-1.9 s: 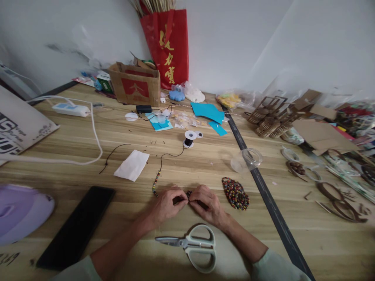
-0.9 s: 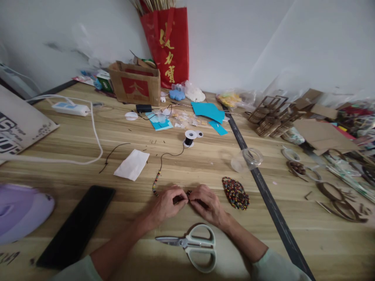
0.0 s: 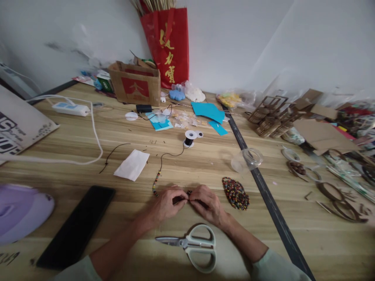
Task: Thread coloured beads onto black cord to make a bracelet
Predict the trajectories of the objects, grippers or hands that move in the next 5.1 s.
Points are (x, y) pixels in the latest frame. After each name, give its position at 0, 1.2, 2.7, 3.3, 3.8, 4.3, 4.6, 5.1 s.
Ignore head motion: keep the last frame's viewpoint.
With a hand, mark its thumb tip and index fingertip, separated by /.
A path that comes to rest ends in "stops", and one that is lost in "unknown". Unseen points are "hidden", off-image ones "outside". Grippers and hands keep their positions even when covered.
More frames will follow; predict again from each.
left hand: (184, 200)/(188, 202) (184, 201)/(187, 203) (184, 201)/(187, 203) (184, 203)/(189, 200) (186, 204)/(190, 198) (187, 202)/(188, 204) (186, 199)/(186, 202) (176, 183)/(174, 186)

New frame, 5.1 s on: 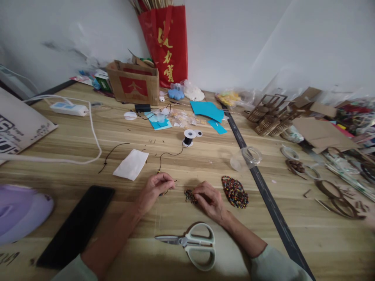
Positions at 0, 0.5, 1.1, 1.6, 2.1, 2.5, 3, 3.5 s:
left hand: (174, 183)/(173, 186) (183, 194)/(180, 197) (184, 201)/(186, 206) stops
right hand: (196, 196)/(193, 197) (198, 193)/(195, 196) (198, 191)/(197, 195) (200, 219)/(199, 218) unknown

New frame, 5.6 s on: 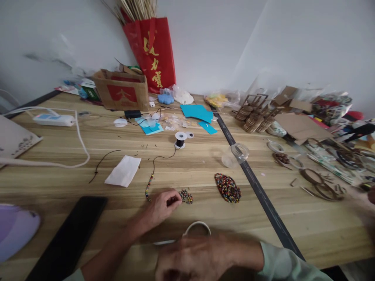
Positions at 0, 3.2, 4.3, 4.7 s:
right hand: outside/(166, 279) outside (193, 189)/(192, 193) (188, 199)/(187, 200)

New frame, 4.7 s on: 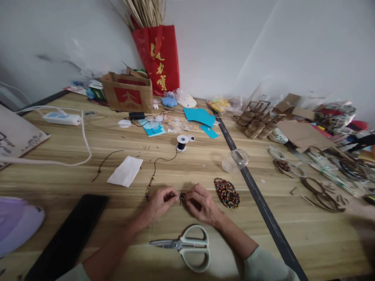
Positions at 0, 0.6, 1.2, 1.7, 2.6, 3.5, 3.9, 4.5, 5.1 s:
left hand: (178, 198)/(177, 201) (179, 202)/(180, 208) (168, 187)/(166, 189) (171, 190)/(170, 194) (177, 202)/(179, 207) stops

